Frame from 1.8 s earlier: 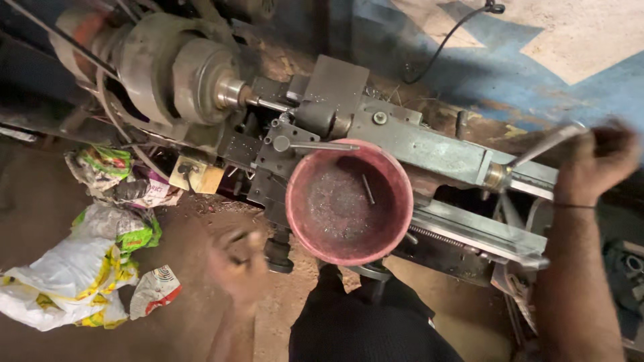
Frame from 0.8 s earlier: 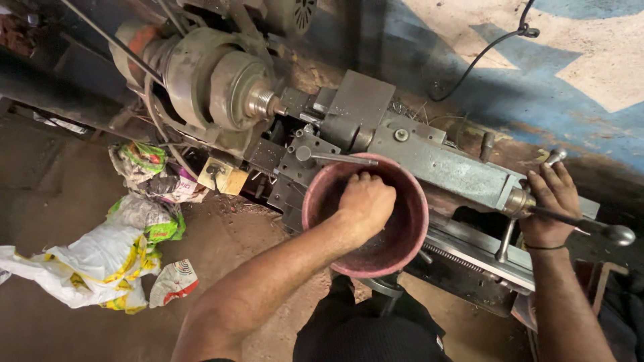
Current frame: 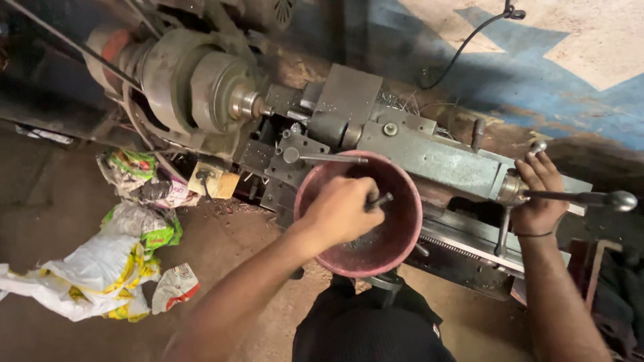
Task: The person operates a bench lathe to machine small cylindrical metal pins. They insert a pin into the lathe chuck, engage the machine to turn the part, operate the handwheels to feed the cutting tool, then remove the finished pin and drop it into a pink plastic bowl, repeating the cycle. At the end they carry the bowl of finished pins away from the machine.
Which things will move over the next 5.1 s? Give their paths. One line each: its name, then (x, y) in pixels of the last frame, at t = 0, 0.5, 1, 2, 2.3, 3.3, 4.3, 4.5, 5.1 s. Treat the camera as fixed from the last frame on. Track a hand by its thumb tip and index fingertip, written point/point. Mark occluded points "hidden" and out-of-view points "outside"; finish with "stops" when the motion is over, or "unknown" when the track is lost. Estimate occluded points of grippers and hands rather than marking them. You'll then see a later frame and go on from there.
small cylindrical metal pin: (379, 201) (311, 164) (261, 127) (298, 117) (298, 118) (287, 114) stops
left hand: (373, 209)/(370, 199) (302, 175)/(314, 149) (259, 133)/(262, 129) (281, 116)/(282, 118) (285, 115)/(282, 118) (267, 252)/(280, 261) (286, 274)/(284, 260) (301, 277)/(268, 255) (297, 270)/(263, 258)
right hand: (516, 174)/(519, 165) (514, 177)/(517, 165) (514, 178)/(516, 167) (507, 184)/(512, 172) (577, 263)/(561, 272) (515, 207)/(490, 223) stops

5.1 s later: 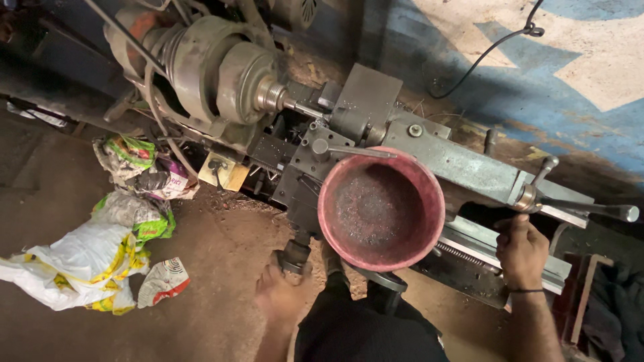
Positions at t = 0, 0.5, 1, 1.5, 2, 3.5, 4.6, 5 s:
pink plastic bowl: (381, 209) (381, 209) (381, 209) (381, 209) (377, 212) hidden outside outside
left hand: (306, 266)/(272, 252) (249, 248)/(271, 249) (235, 202)/(214, 204) (199, 168)/(184, 163) (334, 223)/(323, 223) (519, 238)/(517, 227) outside outside
right hand: (523, 213)/(499, 228) (515, 212)/(507, 229) (611, 149)/(638, 139) (559, 207)/(521, 202) (510, 237)/(523, 229) outside outside outside

